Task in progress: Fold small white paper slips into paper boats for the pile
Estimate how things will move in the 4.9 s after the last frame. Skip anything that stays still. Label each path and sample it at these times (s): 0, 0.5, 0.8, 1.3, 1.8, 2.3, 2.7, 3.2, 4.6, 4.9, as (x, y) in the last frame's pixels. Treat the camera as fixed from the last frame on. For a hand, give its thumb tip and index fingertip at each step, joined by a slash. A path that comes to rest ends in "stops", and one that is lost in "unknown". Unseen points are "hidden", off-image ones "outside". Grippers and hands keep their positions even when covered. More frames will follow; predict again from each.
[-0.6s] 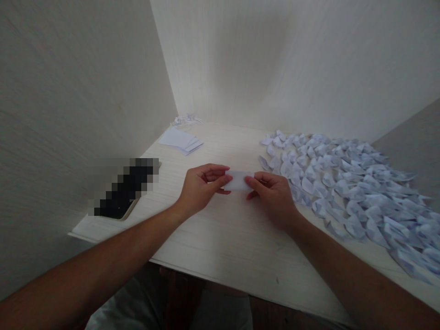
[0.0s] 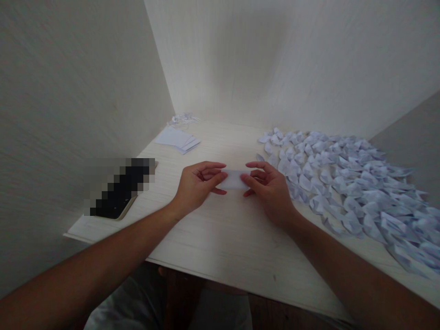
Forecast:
small white paper slip: (234, 180) (234, 182) (234, 188) (233, 195) (236, 185) stops
left hand: (232, 174)/(226, 167) (233, 175)/(227, 170) (234, 179)/(229, 173) (234, 182)/(232, 172) (235, 183)/(231, 170) (234, 186)/(232, 174) (235, 191)/(236, 174) (236, 194)/(234, 167) (234, 178)/(224, 190) (230, 174)/(223, 191)
right hand: (239, 174)/(245, 167) (238, 176)/(240, 173) (236, 178)/(237, 183) (234, 184)/(235, 192) (240, 177)/(240, 184) (240, 176)/(239, 184) (238, 178)/(236, 186) (240, 175)/(238, 184) (242, 174)/(244, 185) (239, 177)/(243, 187)

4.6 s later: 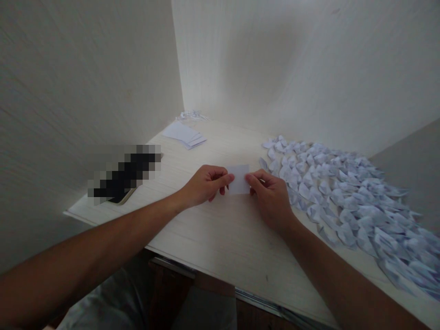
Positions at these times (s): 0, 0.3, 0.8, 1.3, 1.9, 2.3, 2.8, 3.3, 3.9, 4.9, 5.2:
small white paper slip: (239, 180) (237, 182) (241, 179) (243, 177) (238, 166) (241, 171) (241, 175) stops
left hand: (238, 176)/(226, 187) (234, 172)/(225, 189) (233, 182)/(236, 165) (235, 185)/(239, 178) (235, 174)/(233, 171) (236, 179)/(233, 176) (238, 176)/(235, 167) (238, 178)/(235, 169) (239, 179)/(234, 171) (237, 183)/(235, 173) (237, 184)/(233, 170)
right hand: (245, 174)/(246, 185) (242, 177)/(245, 187) (247, 172)/(248, 181) (247, 172)/(248, 181) (245, 177)/(249, 163) (241, 179)/(240, 183) (241, 177)/(240, 185) (238, 179)/(246, 168) (235, 182)/(239, 175) (234, 181)/(236, 182) (237, 179)/(241, 180)

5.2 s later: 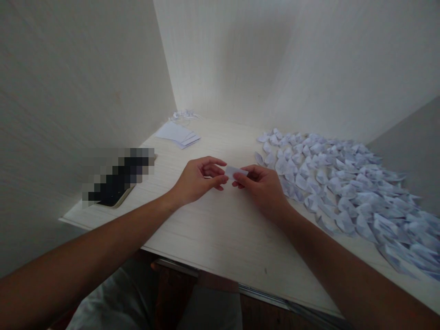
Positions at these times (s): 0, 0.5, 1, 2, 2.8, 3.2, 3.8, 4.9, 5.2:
small white paper slip: (235, 172) (233, 173) (232, 174) (227, 174) (229, 171) (226, 174) (222, 179) stops
left hand: (230, 179)/(227, 165) (231, 178)/(223, 168) (232, 182)/(227, 171) (236, 188)/(231, 166) unknown
right hand: (230, 173)/(235, 175) (229, 173)/(234, 176) (230, 175)/(233, 179) (229, 177)/(232, 186) (230, 172)/(232, 178) (226, 175)/(229, 178) (225, 180)/(224, 178) (218, 194)/(220, 204) (220, 191)/(221, 201)

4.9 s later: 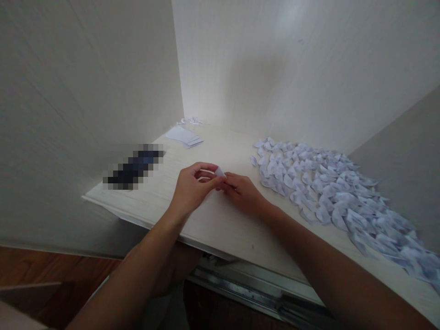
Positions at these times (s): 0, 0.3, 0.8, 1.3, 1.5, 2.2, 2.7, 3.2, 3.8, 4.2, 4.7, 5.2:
small white paper slip: (219, 173) (221, 173) (222, 178) (219, 187) (215, 191) (211, 192) (211, 194) (212, 194) (212, 195) (211, 197) (206, 197) (214, 195)
left hand: (226, 178)/(218, 169) (220, 176)/(218, 167) (227, 178)/(224, 172) (216, 184)/(215, 179) (213, 186)/(214, 182) (209, 185)/(210, 183) (206, 190)/(214, 192) (208, 191)/(215, 192) (208, 193)/(215, 193) (210, 203)/(213, 193) (202, 218)/(207, 197) (214, 208)/(213, 203)
right hand: (218, 183)/(218, 192) (219, 181)/(219, 191) (213, 188)/(221, 190) (221, 187)/(215, 179) (219, 192)/(215, 188) (215, 197)/(215, 194) (215, 197)/(215, 195) (215, 197)/(212, 191) (215, 197)/(213, 192) (215, 196)/(214, 192) (214, 198)/(212, 192) (214, 197)/(209, 180)

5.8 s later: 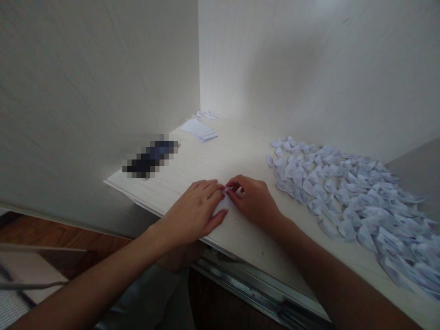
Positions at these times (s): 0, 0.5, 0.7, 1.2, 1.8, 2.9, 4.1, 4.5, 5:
small white paper slip: (226, 194) (221, 196) (221, 197) (221, 196) (223, 195) (220, 197) (232, 173) stops
left hand: (226, 210)/(228, 194) (217, 206)/(225, 194) (218, 206)/(225, 195) (217, 206)/(226, 193) (218, 207)/(227, 194) (222, 195)/(223, 185) (239, 181)/(236, 166) (240, 179)/(234, 168) (239, 177)/(230, 166)
right hand: (229, 190)/(227, 187) (228, 195)/(222, 198) (226, 194)/(222, 198) (227, 195)/(221, 199) (229, 195)/(221, 194) (234, 201)/(235, 203) (238, 176)/(234, 169) (237, 176)/(237, 170) (238, 174)/(242, 170)

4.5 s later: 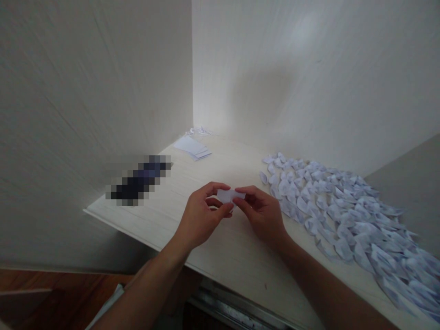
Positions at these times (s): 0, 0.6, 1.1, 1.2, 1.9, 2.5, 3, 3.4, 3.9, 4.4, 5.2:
left hand: (238, 204)/(230, 190) (236, 202)/(226, 188) (238, 201)/(225, 186) (236, 201)/(223, 186) (236, 204)/(227, 193) (233, 203)/(230, 198) (241, 210)/(235, 195) (239, 203)/(233, 198) (232, 198)/(224, 190) (232, 197)/(217, 190) (231, 196)/(221, 188)
right hand: (234, 199)/(233, 192) (235, 197)/(238, 193) (238, 194)/(244, 187) (239, 194)/(244, 189) (232, 206)/(233, 199) (234, 208)/(229, 199) (235, 199)/(237, 201) (234, 203)/(235, 203) (232, 203)/(231, 197) (233, 199)/(239, 198) (240, 196)/(241, 197)

